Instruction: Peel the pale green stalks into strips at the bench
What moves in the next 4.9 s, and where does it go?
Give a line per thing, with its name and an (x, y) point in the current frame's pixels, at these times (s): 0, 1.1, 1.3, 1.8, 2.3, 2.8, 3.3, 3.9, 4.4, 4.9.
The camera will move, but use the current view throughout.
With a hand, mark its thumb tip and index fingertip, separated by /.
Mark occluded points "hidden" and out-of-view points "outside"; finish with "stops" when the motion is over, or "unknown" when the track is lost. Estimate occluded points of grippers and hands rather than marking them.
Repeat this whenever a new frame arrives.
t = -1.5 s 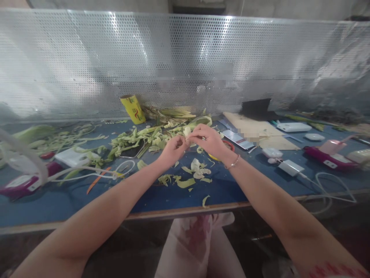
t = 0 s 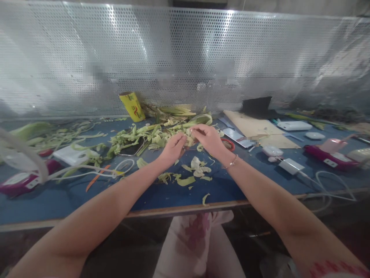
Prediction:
left hand: (189, 135)/(182, 144) (186, 136)/(185, 143) (186, 137)/(185, 143) (185, 148)/(187, 146) (186, 143)/(184, 141) (186, 142)/(183, 142) (184, 139)/(178, 141) (185, 140)/(184, 142) (186, 137)/(183, 141) (183, 135)/(180, 138)
right hand: (192, 131)/(189, 133) (190, 141)/(182, 142) (191, 142)/(183, 142) (191, 141)/(187, 142) (189, 143)/(187, 144) (187, 144)/(185, 145) (186, 139)/(184, 141) (187, 138)/(185, 140) (187, 137)/(187, 126) (192, 137)/(191, 129)

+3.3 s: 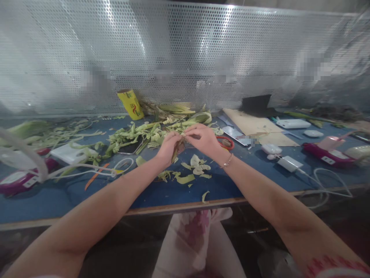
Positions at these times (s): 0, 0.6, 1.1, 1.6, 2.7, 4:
pale green stalk with leafy strips: (181, 140) (183, 136) (185, 133) (184, 131) (183, 131) (189, 131)
left hand: (184, 137)/(177, 139) (185, 138)/(183, 140) (185, 135)/(182, 139) (182, 133)/(179, 136) (184, 135)/(180, 138) (185, 137)/(184, 140)
right hand: (185, 137)/(184, 139) (187, 135)/(184, 138) (186, 135)/(186, 123) (191, 135)/(190, 127) (186, 136)/(186, 129) (183, 132)/(186, 132)

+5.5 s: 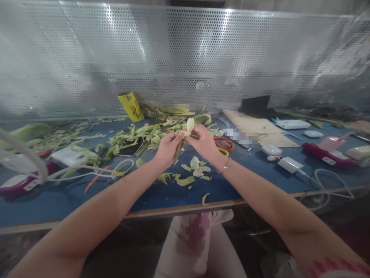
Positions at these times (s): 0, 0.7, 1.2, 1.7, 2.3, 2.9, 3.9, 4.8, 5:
left hand: (186, 132)/(183, 140) (183, 132)/(181, 139) (183, 132)/(182, 138) (181, 133)/(183, 136) (184, 134)/(183, 139) (182, 132)/(182, 138) (185, 132)/(183, 138) (181, 132)/(180, 135) (178, 130)/(179, 136)
right hand: (187, 138)/(183, 133) (187, 135)/(185, 131) (187, 136)/(184, 134) (188, 134)/(186, 135) (185, 136)/(182, 137) (187, 135)/(186, 136) (192, 134)/(191, 133) (195, 134)/(192, 137) (193, 135)/(190, 139)

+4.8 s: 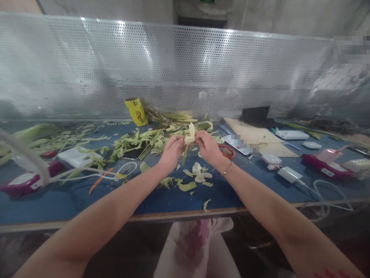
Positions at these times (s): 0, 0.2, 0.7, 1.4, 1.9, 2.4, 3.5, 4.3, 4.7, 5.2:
right hand: (198, 140)/(196, 144) (196, 141)/(193, 145) (195, 142)/(193, 145) (196, 140)/(194, 140) (197, 140)/(195, 139) (197, 141)/(194, 141) (194, 142)/(194, 141) (191, 141)/(193, 142) (191, 142)/(193, 141) (197, 140)/(192, 135)

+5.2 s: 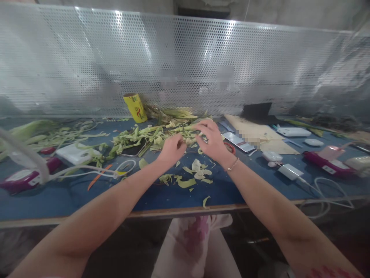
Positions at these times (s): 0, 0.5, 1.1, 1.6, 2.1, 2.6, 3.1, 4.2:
left hand: (182, 145)/(179, 146) (184, 148)/(182, 149) (185, 148)/(183, 149) stops
right hand: (197, 136)/(192, 131) (191, 141)/(192, 144) (190, 138)/(194, 142) (190, 136)/(194, 141) (191, 133)/(196, 139) (192, 134)/(195, 139) (191, 132)/(198, 140) (193, 128)/(196, 135)

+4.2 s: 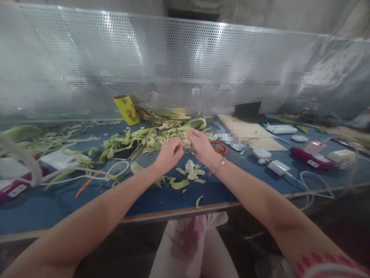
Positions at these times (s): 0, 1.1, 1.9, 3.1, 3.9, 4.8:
left hand: (178, 150)/(178, 152) (173, 144)/(171, 146) unknown
right hand: (185, 131)/(188, 137) (182, 141)/(183, 144) (184, 139)/(185, 141) (189, 132)/(190, 138) (185, 131)/(189, 135) (185, 132)/(189, 136)

